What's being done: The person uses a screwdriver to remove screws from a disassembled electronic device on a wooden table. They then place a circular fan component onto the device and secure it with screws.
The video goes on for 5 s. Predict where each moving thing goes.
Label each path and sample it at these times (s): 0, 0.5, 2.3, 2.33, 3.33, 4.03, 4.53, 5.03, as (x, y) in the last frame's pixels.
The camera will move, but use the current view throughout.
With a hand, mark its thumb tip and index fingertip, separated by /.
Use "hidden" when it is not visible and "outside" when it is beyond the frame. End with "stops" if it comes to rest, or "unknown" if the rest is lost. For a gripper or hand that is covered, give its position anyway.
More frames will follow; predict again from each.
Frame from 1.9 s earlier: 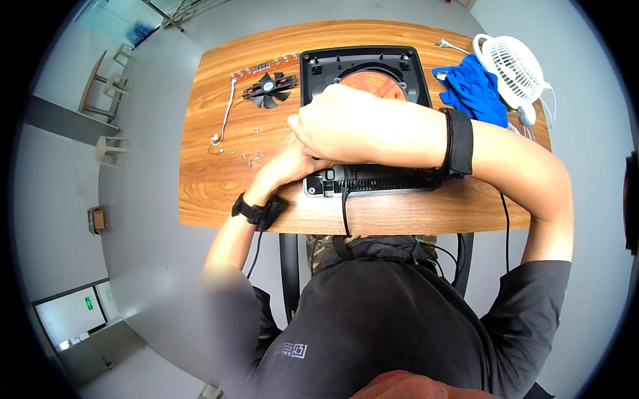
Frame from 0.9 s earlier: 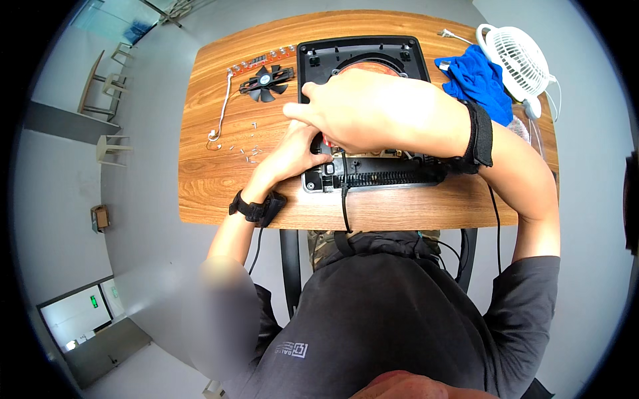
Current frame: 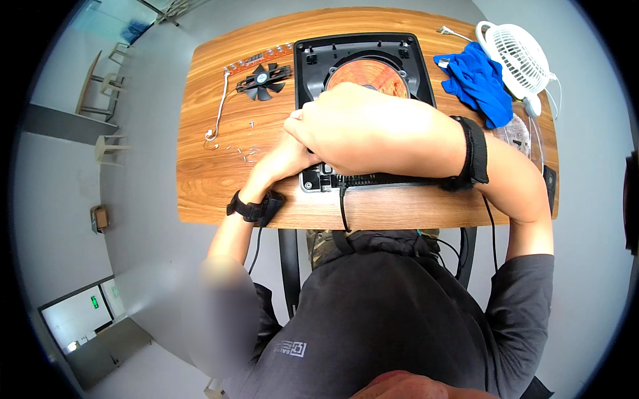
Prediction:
red and white screwdriver: hidden hidden hidden hidden (307, 128) (320, 126) stops
left hand: (328, 156)/(324, 131) (329, 154)/(324, 126) (246, 129)/(241, 130) (247, 130)/(243, 130) (310, 148)/(305, 140) (314, 146)/(312, 137) stops
right hand: (320, 145)/(315, 133) (313, 147)/(312, 131) (317, 137)/(315, 130) (318, 138)/(316, 130) (315, 143)/(322, 118) (314, 125)/(322, 92) stops

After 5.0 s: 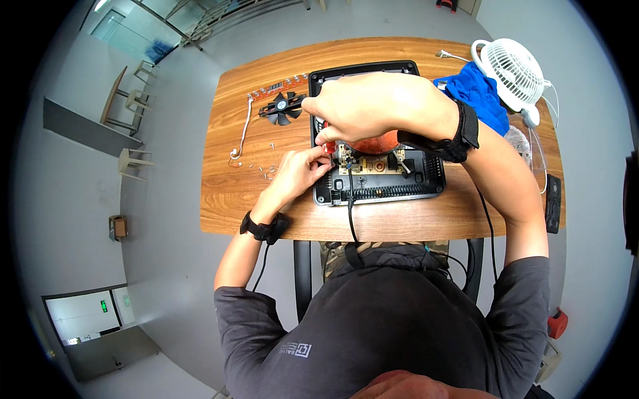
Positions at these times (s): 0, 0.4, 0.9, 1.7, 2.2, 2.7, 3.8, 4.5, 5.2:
red and white screwdriver: (327, 140) (329, 139) (328, 141) (328, 138) (329, 138) (332, 138) (332, 131) (341, 121) (334, 123)
left hand: (328, 166)/(329, 157) (327, 166)/(327, 159) (329, 168)/(329, 161) (333, 169)/(331, 163) (332, 169)/(331, 163) (331, 167)/(330, 162) (333, 164)/(332, 158) (335, 166)/(335, 149) (341, 177)/(339, 156)
right hand: (324, 139)/(333, 118) (324, 139)/(333, 118) (322, 141)/(330, 116) (322, 139)/(329, 111) (326, 140)/(332, 113) (327, 143)/(335, 114) (325, 137)/(338, 108) (335, 127)/(344, 100) (332, 124)/(336, 102)

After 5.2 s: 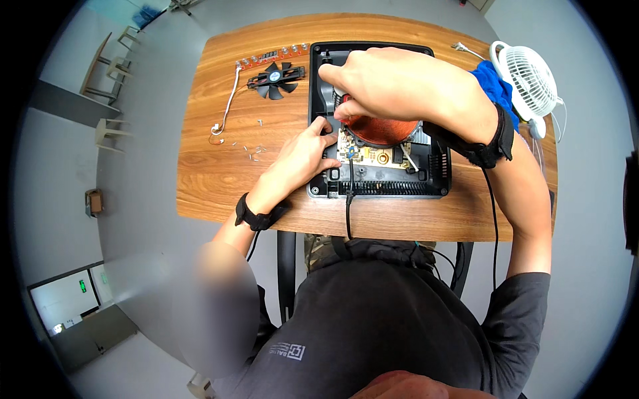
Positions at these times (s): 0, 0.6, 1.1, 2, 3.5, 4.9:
left hand: (337, 165)/(337, 140) (337, 165)/(342, 139) (338, 165)/(340, 140) (339, 165)/(342, 140) (338, 164)/(340, 139) (342, 163)/(339, 124)
right hand: (343, 109)/(351, 82) (338, 104)/(350, 80) (342, 101)/(351, 79) (341, 100)/(350, 78) (330, 111)/(355, 91) (348, 109)/(350, 83)

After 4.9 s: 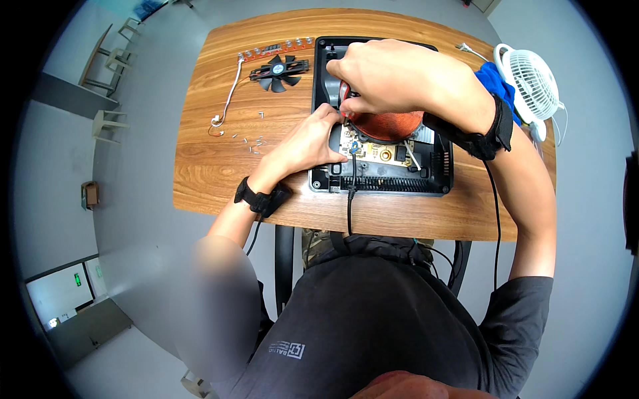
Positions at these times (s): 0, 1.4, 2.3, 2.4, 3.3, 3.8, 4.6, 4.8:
left hand: (344, 158)/(342, 119) (343, 159)/(340, 120) (340, 161)/(337, 123) (340, 162)/(338, 122) (331, 126)/(328, 120) (330, 126)/(326, 121) stops

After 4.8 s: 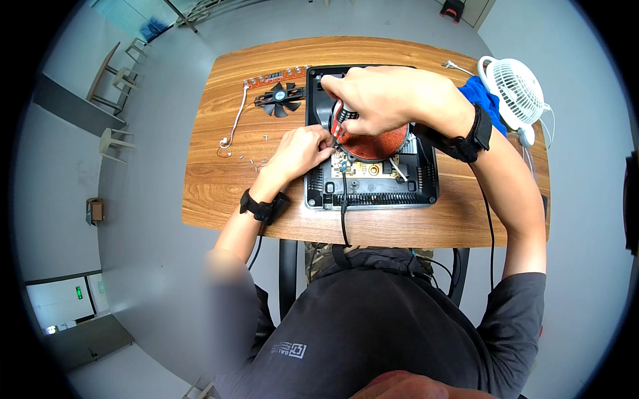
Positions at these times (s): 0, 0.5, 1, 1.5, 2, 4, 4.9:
red and white screwdriver: (339, 118) (335, 107) (338, 112) (333, 114) (332, 114) hidden (332, 135)
left hand: (330, 150)/(324, 146) (333, 158)/(325, 140) (336, 177)/(333, 145) (335, 179)/(333, 146) (335, 179)/(332, 145) (337, 180)/(337, 139) (335, 179)/(335, 140)
right hand: (338, 126)/(348, 98) (327, 120)/(347, 95) (332, 123)/(352, 101) (326, 125)/(342, 101) (326, 124)/(345, 103) (315, 126)/(324, 101) (328, 129)/(313, 106)

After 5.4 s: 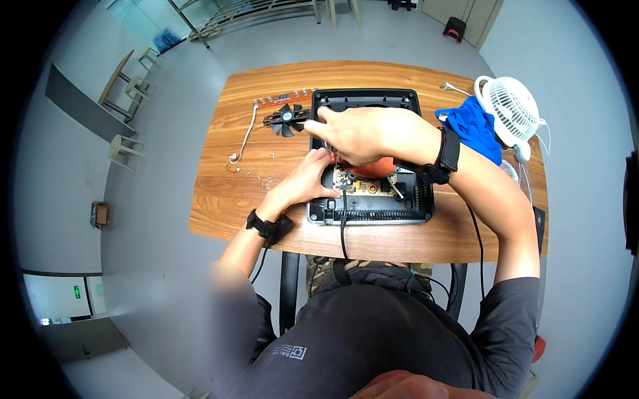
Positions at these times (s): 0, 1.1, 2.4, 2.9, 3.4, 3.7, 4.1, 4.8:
red and white screwdriver: (332, 152) hidden (337, 154) (339, 139) (342, 123) (344, 111) (452, 110) (462, 134)
right hand: (336, 152)/(318, 129) (333, 148)/(331, 123) (337, 142)/(330, 127) (328, 149)/(339, 139) (328, 153)/(344, 141) (347, 117)/(366, 101) (455, 116)/(465, 108) (465, 140)/(475, 133)

